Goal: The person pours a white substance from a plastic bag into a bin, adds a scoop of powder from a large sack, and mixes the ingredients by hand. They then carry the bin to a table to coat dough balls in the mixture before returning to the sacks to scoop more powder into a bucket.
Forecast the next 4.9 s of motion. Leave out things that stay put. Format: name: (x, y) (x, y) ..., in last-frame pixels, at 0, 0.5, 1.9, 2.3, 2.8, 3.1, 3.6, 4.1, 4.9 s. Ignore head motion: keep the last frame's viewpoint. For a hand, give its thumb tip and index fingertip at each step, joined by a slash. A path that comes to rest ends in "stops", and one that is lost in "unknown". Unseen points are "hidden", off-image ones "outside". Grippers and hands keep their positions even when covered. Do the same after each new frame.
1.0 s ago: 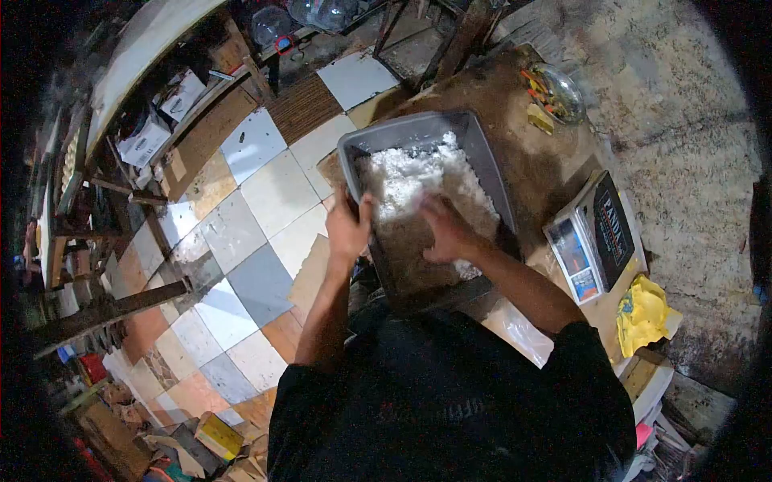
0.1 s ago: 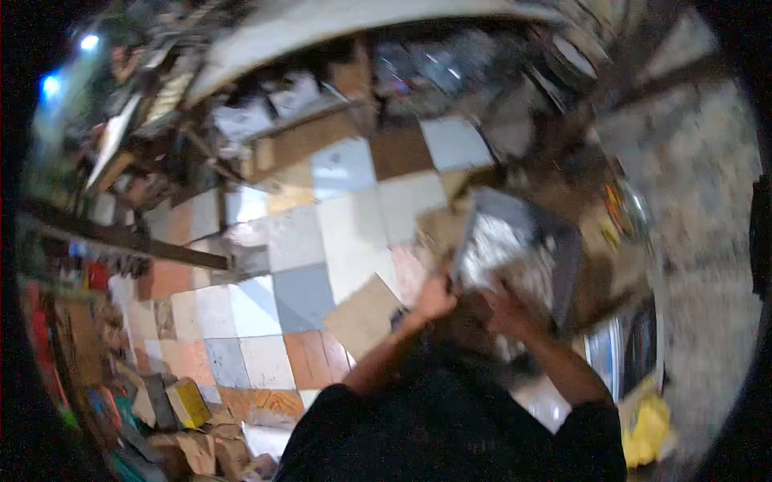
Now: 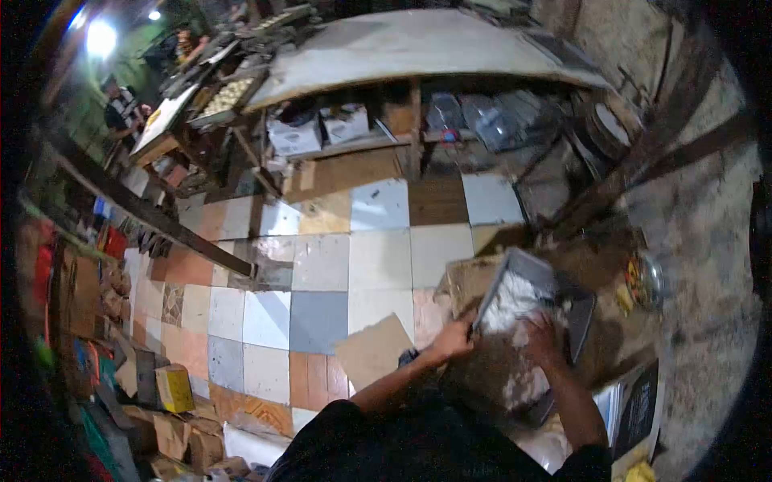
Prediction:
left hand: (473, 332)/(474, 308) (473, 334)/(476, 307) (476, 333)/(472, 314) (478, 335)/(476, 317) (475, 333)/(474, 314) (475, 334)/(474, 317) (469, 339)/(470, 326) (462, 352)/(462, 330) (472, 337)/(471, 304)
right hand: (521, 346)/(520, 315) (534, 331)/(540, 313) (520, 353)/(525, 336) (518, 321)/(532, 301) (515, 328)/(518, 308) (525, 378)/(540, 351) (491, 348)/(496, 320) (506, 359)/(512, 338) (501, 388)/(510, 363)

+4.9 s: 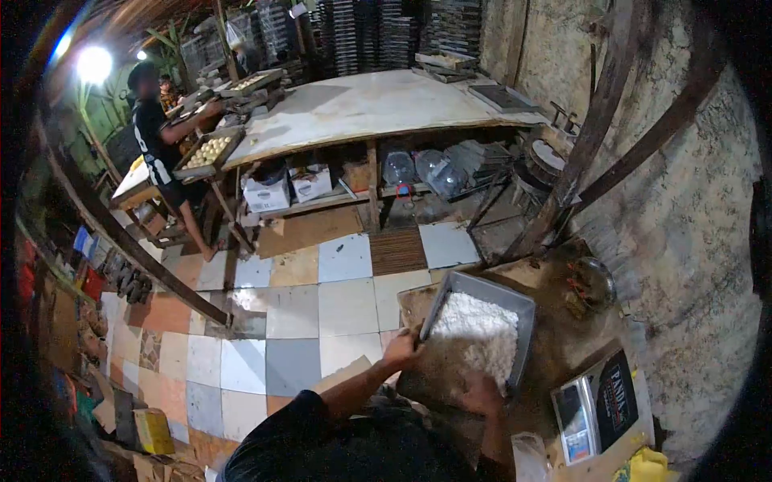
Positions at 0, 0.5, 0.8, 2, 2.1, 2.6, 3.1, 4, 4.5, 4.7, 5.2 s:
gray plastic bin of white mixture: (468, 342) (469, 347) (426, 296) (284, 120) (285, 123) (284, 122) (284, 122) (284, 122) hidden hidden hidden
left hand: (424, 347)/(419, 320) (431, 334)/(430, 323) (393, 276)/(398, 261) (261, 126)/(258, 125) (262, 128)/(257, 126) (232, 184)/(227, 183) (282, 264)/(284, 265) (349, 315)/(349, 322) (280, 407)/(282, 417) (368, 404)/(376, 408) (404, 460)/(405, 454)
right hand: (458, 390)/(462, 365) (519, 377)/(524, 379) (477, 331)/(486, 337) (314, 116)/(317, 115) (314, 117)/(317, 116) (292, 125)/(284, 121) (281, 131)/(274, 129) (240, 128)/(238, 119) (254, 264)/(257, 264) (245, 319)/(242, 314) unknown

